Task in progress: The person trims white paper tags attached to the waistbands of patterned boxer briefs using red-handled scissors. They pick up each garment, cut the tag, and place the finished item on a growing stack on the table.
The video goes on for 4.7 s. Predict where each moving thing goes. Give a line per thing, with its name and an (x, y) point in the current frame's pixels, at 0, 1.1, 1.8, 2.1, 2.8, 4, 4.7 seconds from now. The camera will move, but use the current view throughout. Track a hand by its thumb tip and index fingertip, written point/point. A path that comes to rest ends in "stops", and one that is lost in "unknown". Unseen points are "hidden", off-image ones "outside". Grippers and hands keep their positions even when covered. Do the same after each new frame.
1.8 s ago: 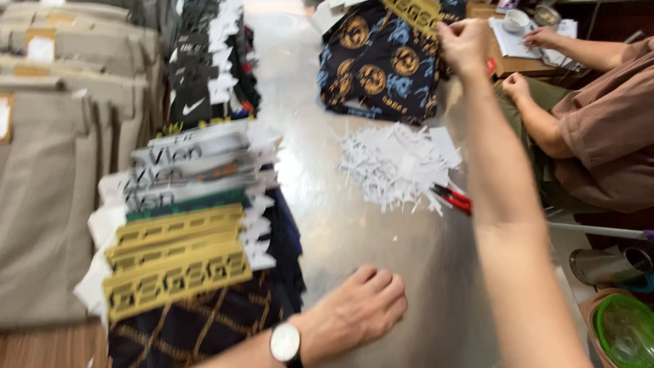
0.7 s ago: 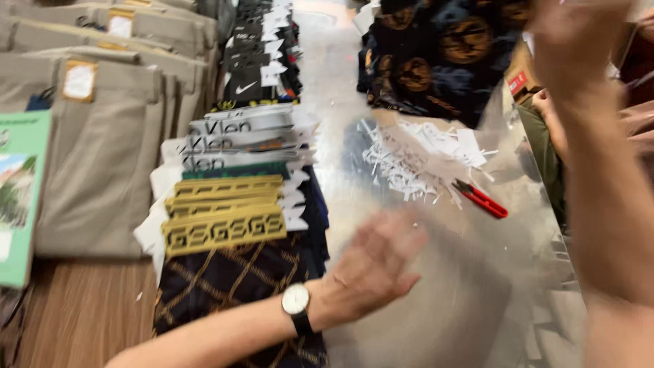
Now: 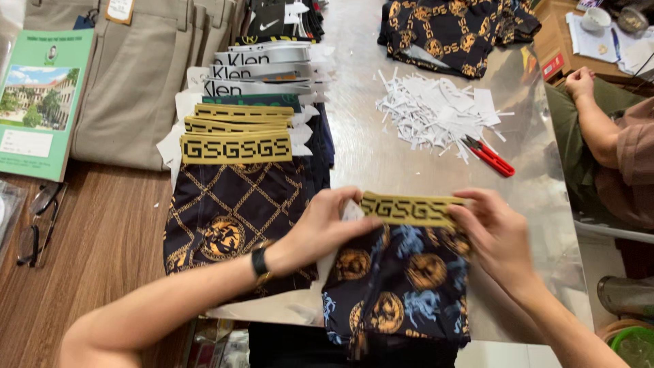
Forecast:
black boxer briefs with blue figures and gold medallions: (399, 271) (393, 227) stops
small white paper piece: hidden hidden (472, 95) (456, 112) hidden hidden (450, 83)
left hand: (382, 222)/(377, 209) (406, 270)/(417, 207) (402, 234)/(415, 178) (416, 179)/(407, 133) (406, 203)/(403, 185) stops
right hand: (455, 211)/(456, 193) (453, 119)/(462, 108) (479, 77)/(476, 77) (455, 114)/(451, 112) (426, 85)/(442, 82) (419, 86)/(431, 76) (444, 55)/(449, 42)

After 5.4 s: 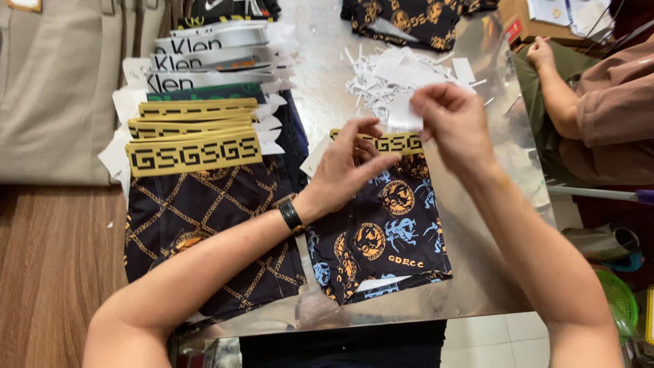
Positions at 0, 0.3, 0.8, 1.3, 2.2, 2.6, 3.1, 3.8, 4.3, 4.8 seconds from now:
small white paper piece: (406, 108) (391, 158) (393, 165) (388, 159) (389, 166) (387, 166) (387, 159) (387, 158) (390, 162) (376, 155)
left hand: (392, 161)/(380, 127) (384, 158)/(386, 149) (373, 170)/(388, 151) (381, 165)/(374, 126) (379, 162)/(382, 156) (377, 163)/(381, 160) (380, 168)/(385, 160) (379, 162)/(384, 154) (385, 166)/(387, 148) (373, 152)/(377, 146)
right hand: (414, 96)/(414, 95) (402, 145)/(398, 140) (411, 156)/(400, 146) (398, 169)/(400, 160) (403, 162)/(396, 162) (401, 167)/(396, 160) (396, 168)/(393, 162) (397, 163)/(393, 161) (403, 163)/(398, 158) (447, 144)/(464, 125)

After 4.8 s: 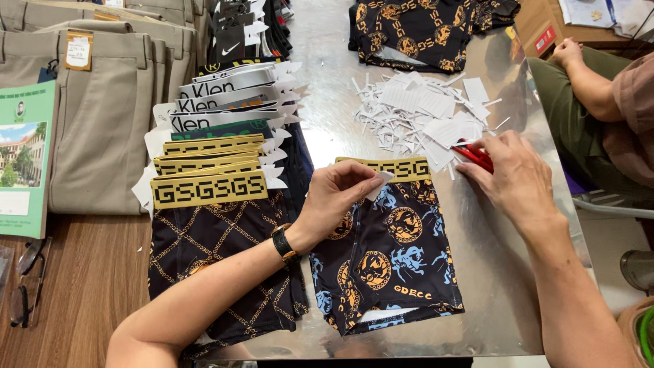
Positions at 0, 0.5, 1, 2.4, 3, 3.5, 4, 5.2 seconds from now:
small white paper piece: (379, 184) (376, 175) (375, 171) (369, 158) (374, 167) (375, 167) (375, 166) (383, 176)
red-handled snips: (474, 155) (479, 136) (440, 149) (390, 186) stops
left hand: (375, 181)/(380, 175) (370, 175)/(373, 170) (369, 175)/(370, 167) (363, 167)/(367, 163) (367, 174)/(373, 171) (367, 174)/(372, 171) (367, 173)/(373, 170) (371, 181)/(377, 177)
right hand: (460, 168)/(478, 148) (476, 146)/(489, 139) (455, 151)/(442, 155) (396, 197)/(381, 192) (395, 199)/(380, 189) (394, 198)/(379, 193) (395, 197)/(381, 197) (398, 197)/(383, 196)

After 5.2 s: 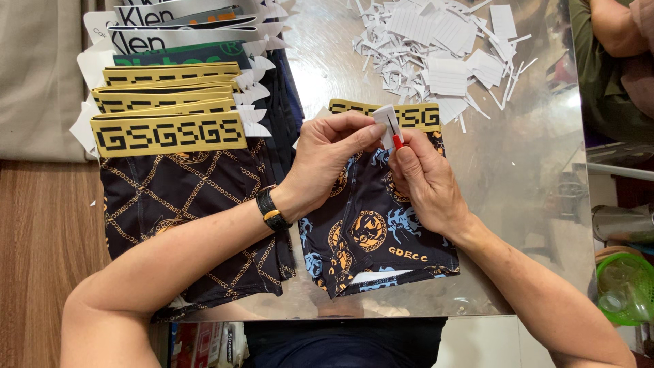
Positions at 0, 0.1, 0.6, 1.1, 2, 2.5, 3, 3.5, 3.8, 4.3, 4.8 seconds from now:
small white paper piece: (387, 125) (387, 125) (389, 127) (385, 124) (380, 124) (382, 125) (384, 127) (384, 129) (384, 132) (383, 138) (382, 143)
red-handled snips: (396, 140) (397, 139) (398, 137) (397, 129) (459, 97) (395, 150) (396, 148) (399, 143) stops
right hand: (403, 151)/(385, 149) (403, 151)/(385, 150) (404, 149)/(386, 152) (403, 139)/(387, 149) (464, 103)/(442, 104) (400, 147)/(381, 147) (401, 146)/(380, 149) (407, 146)/(383, 150) (408, 146)/(386, 155) stops

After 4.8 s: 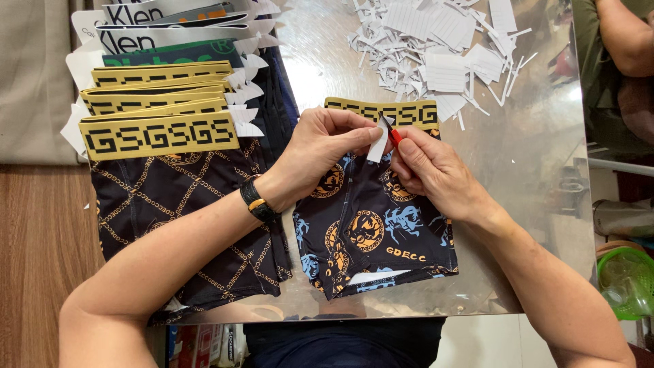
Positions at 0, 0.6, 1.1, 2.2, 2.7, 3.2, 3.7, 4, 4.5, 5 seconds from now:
small white paper piece: (379, 140) (397, 144) (382, 138) (365, 116) (366, 117) (371, 123) (372, 123) (383, 137) (380, 133) (405, 120)
red-handled snips: (395, 138) (430, 127) (442, 121) (392, 141) (393, 139) (397, 140) (398, 139) (433, 127) (451, 92) (469, 109)
left hand: (374, 131)/(380, 132) (385, 157)/(393, 149) (385, 147)/(390, 126) (364, 121)/(369, 121) (363, 120)/(370, 121) (368, 127)/(375, 125) (369, 127)/(374, 127) (374, 144)/(388, 127) (370, 142)/(385, 124) (383, 155)/(394, 120)
right hand: (406, 142)/(386, 153) (435, 115)/(411, 129) (406, 137)/(419, 127) (399, 142)/(378, 154) (402, 144)/(383, 156) (406, 144)/(386, 156) (406, 140)/(391, 156) (448, 113)/(416, 131) (423, 100)/(416, 91) (419, 116)/(446, 121)

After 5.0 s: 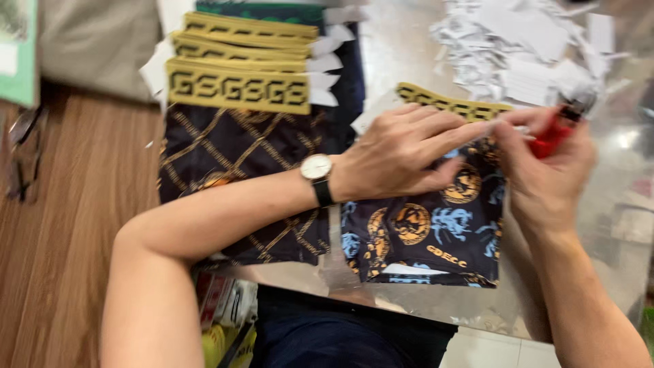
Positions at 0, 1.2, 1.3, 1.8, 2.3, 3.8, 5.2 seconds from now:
small white paper piece: (493, 125) (451, 104) (452, 105) (453, 107) (452, 112) (453, 118) (452, 139)
red-handled snips: (558, 127) (462, 145) (461, 145) (457, 144) (470, 149) (471, 147) (472, 157)
left hand: (455, 157)/(482, 123) (439, 109)/(445, 106) (439, 110)/(446, 108) (439, 113)/(448, 111) (440, 110)/(447, 113) (441, 118)/(450, 117) (446, 138)/(448, 141)
right hand: (498, 124)/(528, 135) (472, 150)/(444, 152) (470, 152)/(443, 154) (469, 151)/(443, 156) (485, 156)/(458, 161) (484, 148)/(453, 153) (486, 160)/(461, 173)

